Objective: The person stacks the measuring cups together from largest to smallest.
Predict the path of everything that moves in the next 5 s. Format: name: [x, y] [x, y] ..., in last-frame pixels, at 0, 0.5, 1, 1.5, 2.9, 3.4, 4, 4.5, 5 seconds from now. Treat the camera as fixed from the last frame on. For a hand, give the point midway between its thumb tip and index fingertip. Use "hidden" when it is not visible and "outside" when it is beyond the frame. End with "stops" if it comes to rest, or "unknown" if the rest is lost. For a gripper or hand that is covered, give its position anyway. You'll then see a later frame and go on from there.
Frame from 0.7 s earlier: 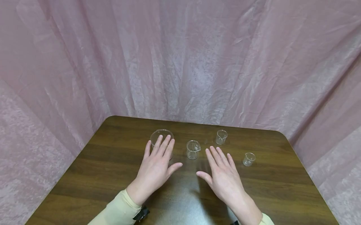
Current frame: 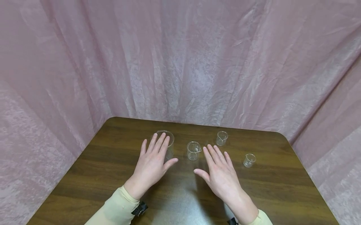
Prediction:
large clear glass beaker: [164, 146] [164, 146] [164, 146] [164, 146] [164, 146] [164, 148] [167, 152] [169, 156] [171, 159]
right hand: [198, 158] [192, 155] [185, 152] [180, 151] [165, 149] [166, 151] [170, 155] [173, 159] [176, 162]

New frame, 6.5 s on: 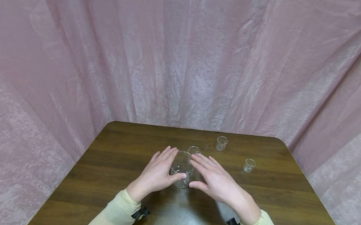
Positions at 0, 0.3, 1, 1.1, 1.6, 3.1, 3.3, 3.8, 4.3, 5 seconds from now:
left hand: [180, 161] [181, 162] [183, 163] [183, 164] [184, 164] [184, 164] [183, 164] [184, 165] stops
right hand: [188, 171] [189, 172] [191, 172] [191, 173] [191, 173] [199, 152] [199, 151] [198, 150] [196, 150] [193, 152]

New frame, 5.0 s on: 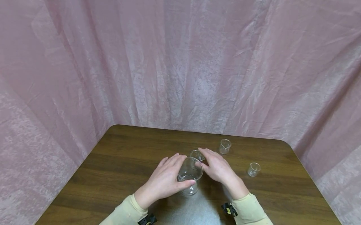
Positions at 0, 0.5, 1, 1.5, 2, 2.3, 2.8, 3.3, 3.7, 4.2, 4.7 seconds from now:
medium clear glass beaker: [197, 159] [197, 159] [196, 158] [197, 159] [198, 160] [199, 161] [203, 161] [205, 162] [207, 162] [209, 163] [210, 162]
right hand: [196, 155] [195, 155] [194, 154] [195, 157] [196, 160] [197, 160] [201, 159] [203, 158] [205, 159] [206, 159] [208, 159]

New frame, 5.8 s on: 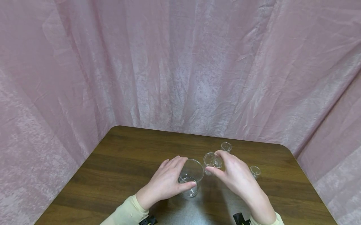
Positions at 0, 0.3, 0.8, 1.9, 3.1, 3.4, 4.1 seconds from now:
medium clear glass beaker: [212, 163] [212, 163] [211, 164] [201, 165] [195, 170] stops
right hand: [210, 161] [210, 160] [209, 161] [199, 161] [192, 167] stops

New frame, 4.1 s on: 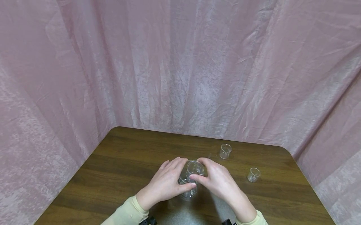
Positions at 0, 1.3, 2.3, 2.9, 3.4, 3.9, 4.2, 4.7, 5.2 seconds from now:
medium clear glass beaker: [195, 172] [194, 172] [191, 175] [190, 177] [189, 179] [188, 180] stops
right hand: [192, 170] [191, 169] [190, 171] [188, 174] [188, 176] [188, 177] [188, 178] stops

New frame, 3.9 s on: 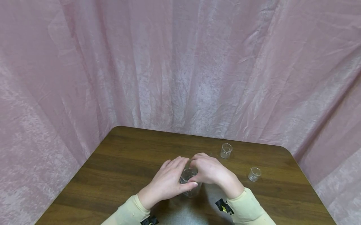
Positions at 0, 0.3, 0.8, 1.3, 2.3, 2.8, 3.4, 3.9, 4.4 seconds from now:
right hand: [189, 176] [189, 177] [191, 178] [191, 179] [189, 175] [190, 169] [193, 165] [197, 160] [202, 155]

